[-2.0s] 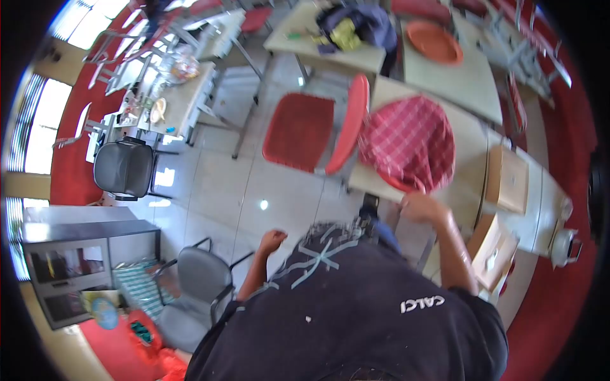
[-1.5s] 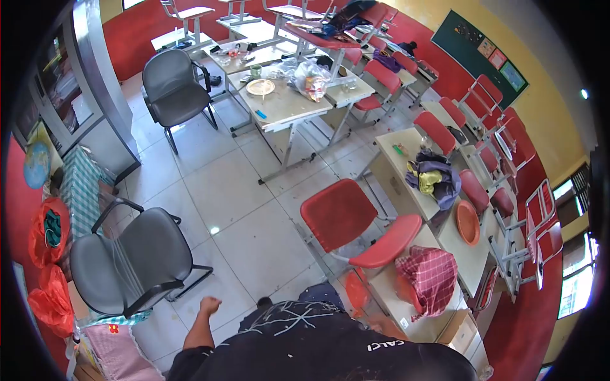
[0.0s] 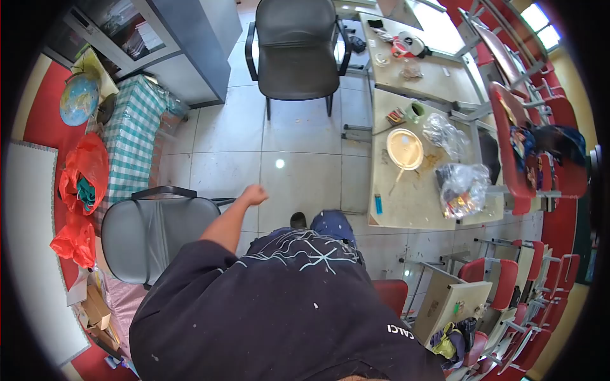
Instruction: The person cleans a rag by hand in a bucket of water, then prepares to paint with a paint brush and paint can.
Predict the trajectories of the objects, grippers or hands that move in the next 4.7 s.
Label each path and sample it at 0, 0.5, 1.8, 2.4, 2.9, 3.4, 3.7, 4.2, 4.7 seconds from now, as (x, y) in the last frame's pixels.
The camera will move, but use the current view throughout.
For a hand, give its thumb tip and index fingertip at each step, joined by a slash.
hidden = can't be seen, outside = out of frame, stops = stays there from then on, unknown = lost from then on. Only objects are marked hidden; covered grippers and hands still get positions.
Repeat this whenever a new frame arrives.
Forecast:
left hand: (268, 198)/(262, 197) (239, 142)/(234, 143) (227, 21)/(225, 23) outside outside outside outside outside outside
right hand: (355, 293)/(355, 291) (341, 165)/(341, 167) (274, 55)/(275, 57) outside outside outside outside outside outside

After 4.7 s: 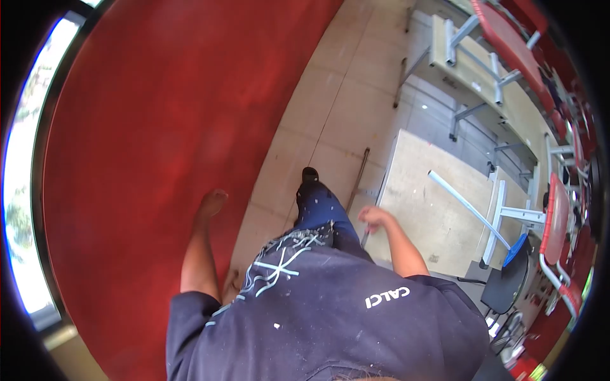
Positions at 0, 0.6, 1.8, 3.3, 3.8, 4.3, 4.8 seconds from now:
left hand: (226, 197)/(225, 196) (246, 144)/(244, 148) outside outside outside outside outside
right hand: (359, 217)/(358, 216) (390, 96)/(390, 98) outside outside outside outside outside

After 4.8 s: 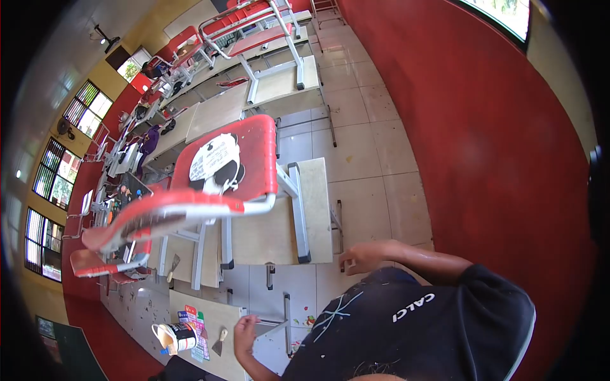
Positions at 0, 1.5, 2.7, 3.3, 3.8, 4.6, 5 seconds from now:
paint bucket with yellow-orange paint: (178, 337) (178, 337) (178, 337) (178, 337) (178, 337) (174, 341) (155, 356)
paint brush with blue handle: (166, 343) (171, 347) outside outside outside outside outside
left hand: (254, 317)/(258, 318) (165, 351)/(159, 338) outside/(211, 379) (135, 326)/(134, 330) (145, 316)/(153, 318) (142, 326)/(148, 334) (129, 349)/(135, 351)
right hand: (348, 274)/(343, 266) outside outside/(215, 377) outside outside outside outside

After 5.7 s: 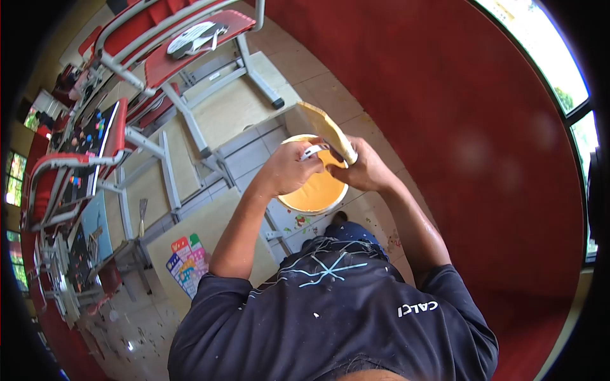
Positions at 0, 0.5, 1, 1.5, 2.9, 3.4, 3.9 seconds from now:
paint bucket with yellow-orange paint: (313, 181) (334, 143) (333, 88) (312, 87) (316, 79) (349, 58) (377, 42)
paint brush with blue handle: (332, 139) (380, 96) (393, 13) (360, 13) (360, 11) (390, 8) (408, 7)
small black boxy device: hidden hidden hidden hidden (67, 156) (128, 100) (306, 35)
left hand: (322, 165)/(325, 159) (298, 131)/(294, 123) (68, 203)/(66, 204) (76, 175)/(72, 175) (79, 156)/(72, 163) unknown
right hand: (330, 167)/(325, 150) (347, 105)/(368, 109) (343, 23)/(366, 30) (325, 23)/(341, 24) (326, 24)/(340, 22) unknown

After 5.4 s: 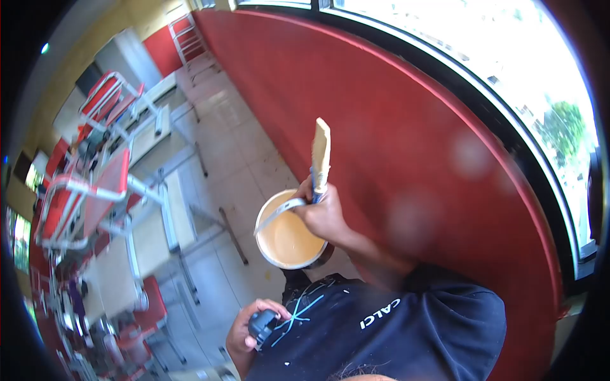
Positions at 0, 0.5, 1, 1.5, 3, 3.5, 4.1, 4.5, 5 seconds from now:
paint bucket with yellow-orange paint: (292, 231) (210, 120) (197, 84) (182, 64) (188, 37) (185, 37) (165, 46) (152, 54) (133, 68)
paint brush with blue handle: (319, 167) (235, 84) (212, 63) (195, 45) (196, 26) (190, 29) (168, 39) (151, 51) (130, 66)
small black boxy device: (262, 325) (168, 151) (171, 94) (162, 77) (176, 60) hidden hidden hidden hidden
left hand: (252, 348)/(280, 314) (155, 160)/(180, 150) (164, 94)/(177, 95) (157, 76)/(168, 78) (177, 58)/(177, 61) (183, 72)/(183, 75) (177, 71)/(178, 74) (172, 72)/(173, 75) (162, 80)/(164, 82)
right hand: (292, 206)/(310, 200) (217, 105)/(219, 102) (201, 78)/(205, 74) (188, 56)/(192, 51) (192, 32)/(194, 30) (186, 34)/(188, 32) (166, 44)/(167, 42) (151, 54)/(152, 52) (132, 68)/(132, 66)

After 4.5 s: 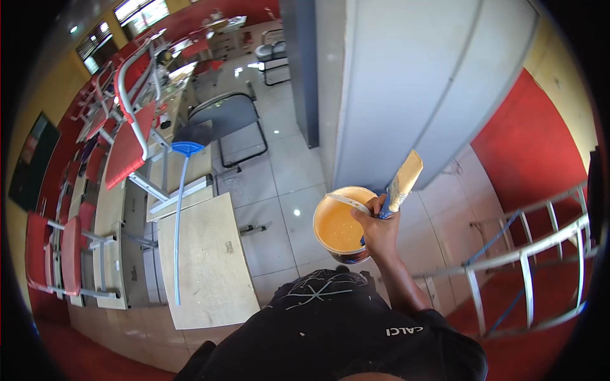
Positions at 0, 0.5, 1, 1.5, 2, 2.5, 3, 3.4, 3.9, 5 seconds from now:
paint bucket with yellow-orange paint: (345, 224) (280, 109) (246, 57) (241, 30) (229, 28) (217, 38) (213, 32) (221, 24) (221, 20) (211, 18)
paint brush with blue handle: (395, 194) (310, 73) (266, 28) (254, 13) (240, 10) (220, 24) (217, 23) (223, 9) (226, 10) (217, 7)
small black boxy device: hidden hidden (229, 169) (230, 139) (232, 115) (251, 121) hidden hidden hidden (209, 71)
left hand: (276, 311)/(274, 310) (273, 266)/(272, 269) (235, 155)/(235, 162) (240, 149)/(242, 154) (231, 109)/(234, 115) (247, 119)/(247, 124) (245, 94)/(250, 94) (250, 93)/(254, 94) (231, 83)/(235, 83) (210, 68)/(212, 70)
right hand: (355, 210)/(377, 212) (287, 94)/(302, 90) (252, 43)/(262, 38) (243, 24)/(250, 21) (232, 20)/(237, 16) (218, 32)/(221, 28) (215, 29)/(218, 26) (218, 17)/(222, 13) (223, 16)/(226, 14) (214, 13)/(217, 11)

